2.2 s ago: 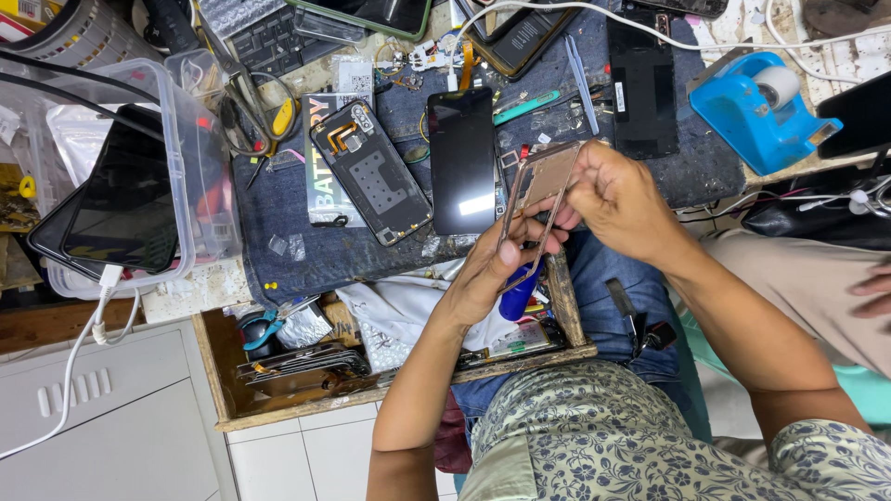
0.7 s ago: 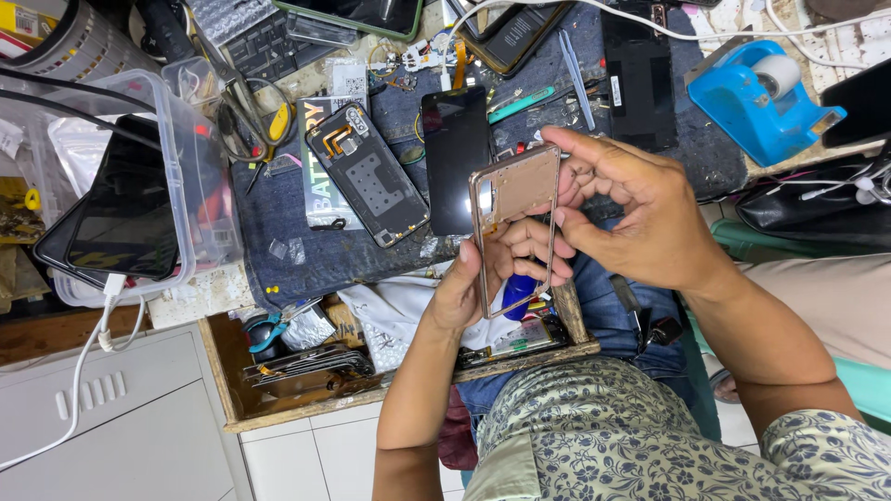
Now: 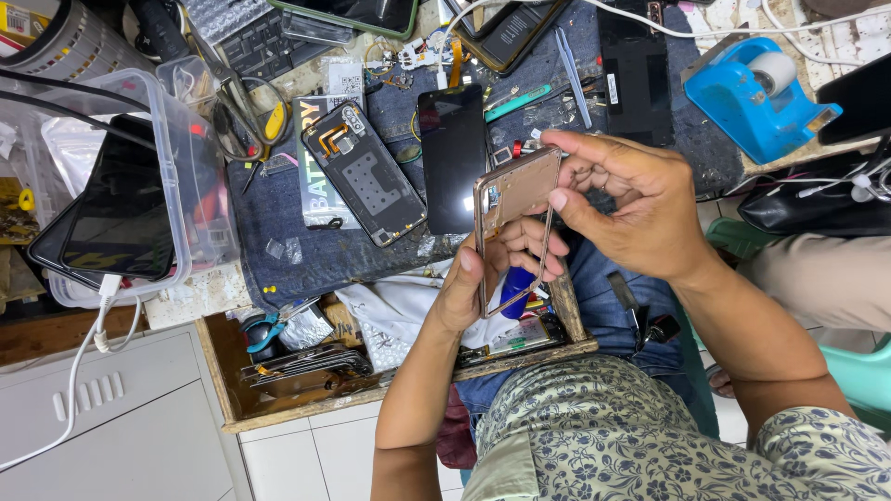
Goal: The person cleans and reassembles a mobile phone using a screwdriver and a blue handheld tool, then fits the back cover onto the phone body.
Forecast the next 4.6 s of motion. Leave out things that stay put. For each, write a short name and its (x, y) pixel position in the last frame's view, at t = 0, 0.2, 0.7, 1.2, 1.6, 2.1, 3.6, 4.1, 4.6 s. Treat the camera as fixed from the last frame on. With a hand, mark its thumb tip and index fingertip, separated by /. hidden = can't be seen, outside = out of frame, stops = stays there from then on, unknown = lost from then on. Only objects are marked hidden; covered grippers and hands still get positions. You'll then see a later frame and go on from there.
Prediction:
rose-gold phone midframe: (517, 227) (517, 226) (438, 197) (442, 204) (457, 208) (475, 210) (489, 210) (489, 176) (457, 233)
left hand: (461, 254)/(544, 206) (463, 258)/(544, 207) (380, 217)/(474, 169) (382, 234)/(477, 182) (399, 242)/(491, 185) (437, 258)/(505, 182) (439, 247)/(526, 188) (515, 238)/(486, 186) (383, 257)/(444, 172)
right hand: (555, 197)/(550, 137) (560, 195)/(554, 138) (562, 200)/(546, 183) (519, 254)/(511, 232) (525, 253)/(520, 236) (528, 223)/(532, 238) (537, 219)/(534, 225) (521, 282)/(524, 235) (547, 271)/(535, 247)

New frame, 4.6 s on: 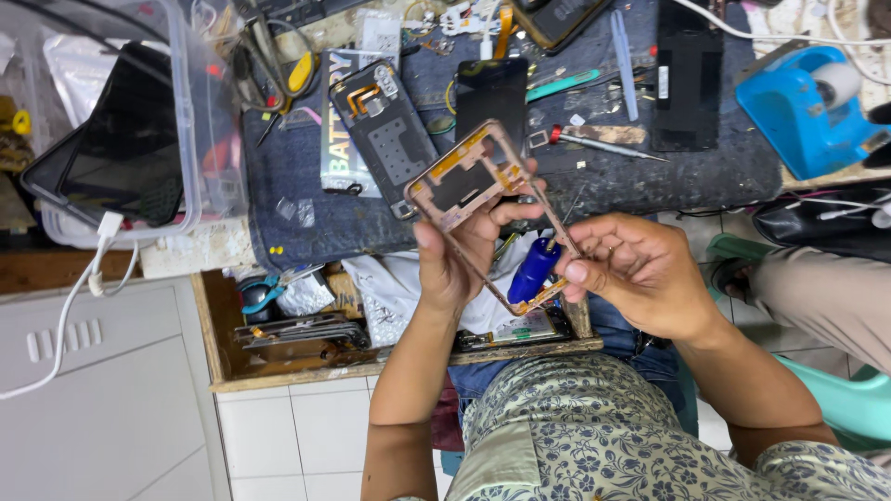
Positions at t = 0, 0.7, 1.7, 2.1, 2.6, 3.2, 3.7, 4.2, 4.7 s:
rose-gold phone midframe: (493, 216) (496, 212) (481, 267) (476, 269) (569, 123) (451, 106) (351, 129) (348, 126) (341, 131)
left hand: (419, 231)/(490, 150) (421, 220)/(495, 177) (508, 244)/(503, 203) (508, 247)/(496, 212) (445, 178)/(465, 149) (427, 175)/(417, 157) (316, 166)/(311, 156) (401, 168)/(340, 150) (374, 172)/(331, 150)
right hand: (577, 267)/(567, 240) (574, 271)/(565, 248) (567, 280)/(552, 273) (565, 287)/(552, 275) (626, 219)/(627, 197) (566, 233)/(572, 183) (562, 271)/(557, 253) (548, 275)/(552, 265) (413, 136)/(427, 122)

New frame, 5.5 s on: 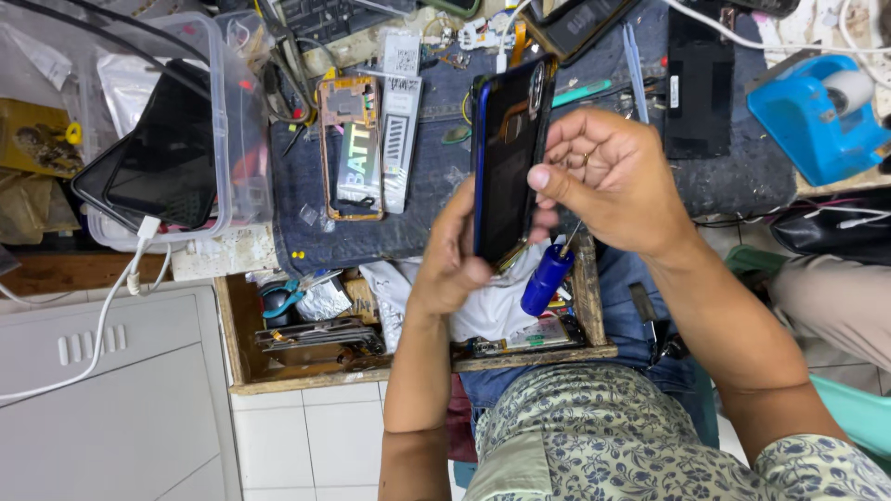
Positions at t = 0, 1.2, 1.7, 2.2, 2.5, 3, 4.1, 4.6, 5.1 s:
blue phone back cover with black inside: (510, 163) (542, 152) (548, 182) (549, 229) (542, 205) (539, 216) (538, 239) (476, 165) (458, 107)
left hand: (485, 268)/(507, 167) (539, 246)/(527, 208) (536, 233)/(523, 222) (495, 227)/(477, 198) (509, 220)/(493, 194) (510, 224)/(499, 193) (507, 233)/(497, 195) (443, 169)/(412, 142) (422, 150)/(405, 132)
right hand: (540, 173)/(541, 151) (562, 194)/(562, 162) (560, 209)/(557, 169) (586, 234)/(590, 206) (553, 226)/(565, 224) (545, 233)/(562, 228) (545, 250)/(555, 236) (521, 176)/(521, 159) (497, 132)/(502, 108)

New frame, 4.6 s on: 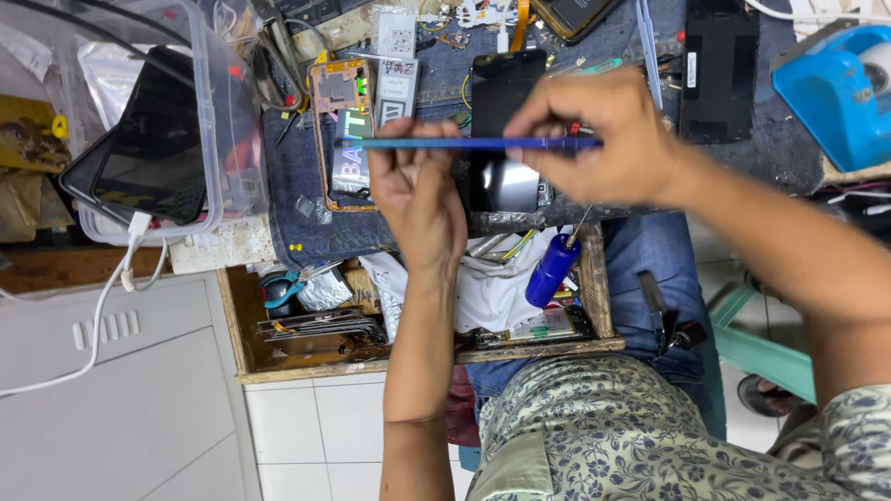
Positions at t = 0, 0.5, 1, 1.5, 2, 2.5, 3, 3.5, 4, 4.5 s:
blue phone back cover with black inside: (471, 143) (464, 94) (471, 97) (473, 84) (475, 100) (469, 96) (469, 95) (467, 112) (466, 114) (439, 116)
left hand: (441, 148)/(409, 119) (420, 128)/(403, 108) (430, 123)/(410, 103) (405, 124)/(385, 101) (406, 127)/(384, 108) (410, 128)/(386, 105) (429, 127)/(416, 110) (432, 132)/(412, 110) (448, 135)/(425, 113) (441, 129)/(421, 104)
right hand: (523, 156)/(523, 138) (499, 109)/(504, 83) (500, 100)/(504, 87) (501, 102)/(512, 87) (501, 106)/(508, 90) (500, 104)/(507, 91) (496, 106)/(508, 97) (493, 113)/(501, 101) (492, 117)/(499, 106) (490, 121)/(488, 94)

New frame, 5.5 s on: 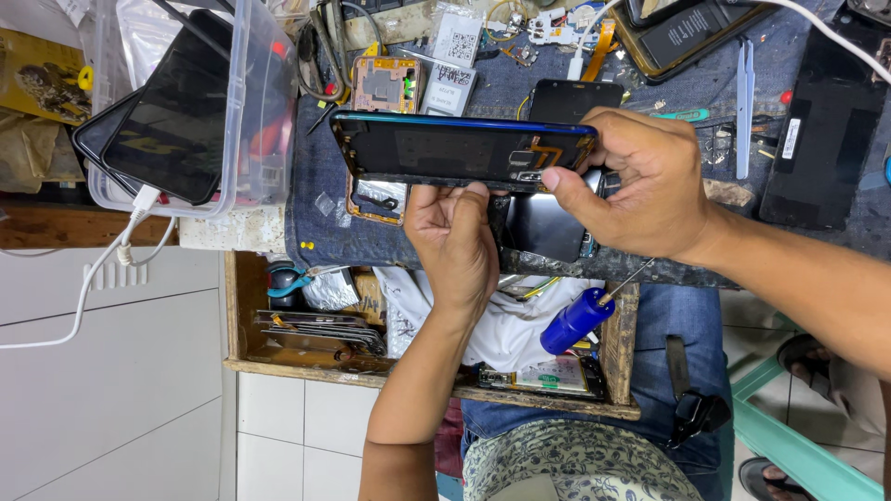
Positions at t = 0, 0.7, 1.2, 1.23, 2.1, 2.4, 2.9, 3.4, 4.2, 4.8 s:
blue phone back cover with black inside: (465, 150) (508, 157) (506, 178) (514, 179) (547, 180) (547, 186) (553, 186) (561, 193) (572, 207) (568, 213)
left hand: (479, 184)/(465, 153) (496, 265)/(457, 142) (489, 213)/(478, 163) (496, 215)/(484, 164) (478, 191)/(444, 154) (479, 199)/(447, 168) (490, 200)/(459, 173) (496, 190)/(466, 153) (520, 198)/(492, 164) (534, 212)/(523, 191)
right hand: (551, 173)/(557, 156) (615, 136)/(601, 150) (651, 148)/(589, 115) (641, 163)/(589, 117) (582, 182)/(573, 162) (581, 184)/(579, 165) (582, 180)/(578, 156) (599, 167)/(579, 137) (586, 181)/(583, 165) (567, 208)/(573, 183)

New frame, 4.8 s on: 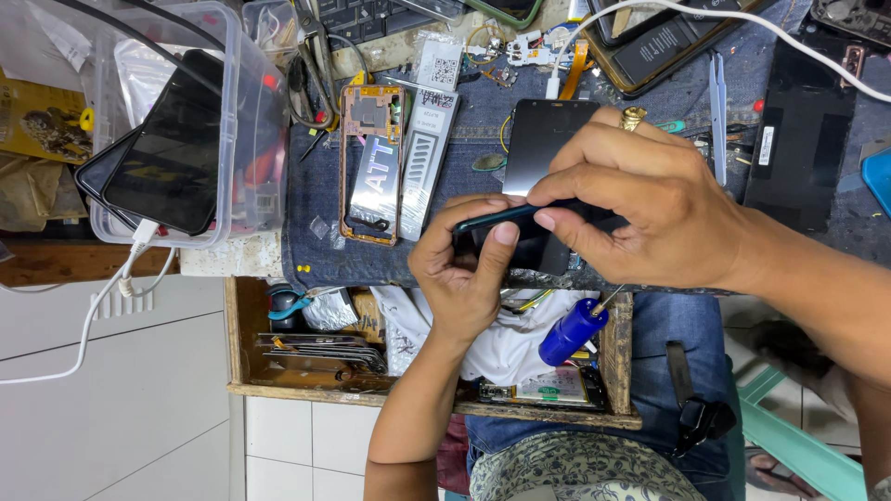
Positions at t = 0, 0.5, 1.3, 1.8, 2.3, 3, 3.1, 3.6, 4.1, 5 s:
blue phone back cover with black inside: (543, 227) (540, 228) (531, 226) (497, 209) (513, 210) (495, 205) (498, 202) (487, 202) (486, 203) (491, 213)
left hand: (512, 227)/(501, 207) (500, 225)/(500, 208) (473, 221)/(483, 199) (405, 216)/(406, 190) (441, 220)/(426, 200) (422, 219)/(402, 198) (426, 219)/(406, 199) (410, 217)/(392, 195) (408, 220)/(389, 200) (416, 215)/(399, 194)
right hand: (542, 222)/(544, 199) (539, 218)/(541, 198) (537, 214)/(539, 194) (551, 183)/(534, 159) (564, 186)/(550, 170) (582, 167)/(558, 163) (583, 165)/(561, 161) (587, 167)/(552, 143) (592, 158)/(567, 148) (603, 183)/(553, 166)

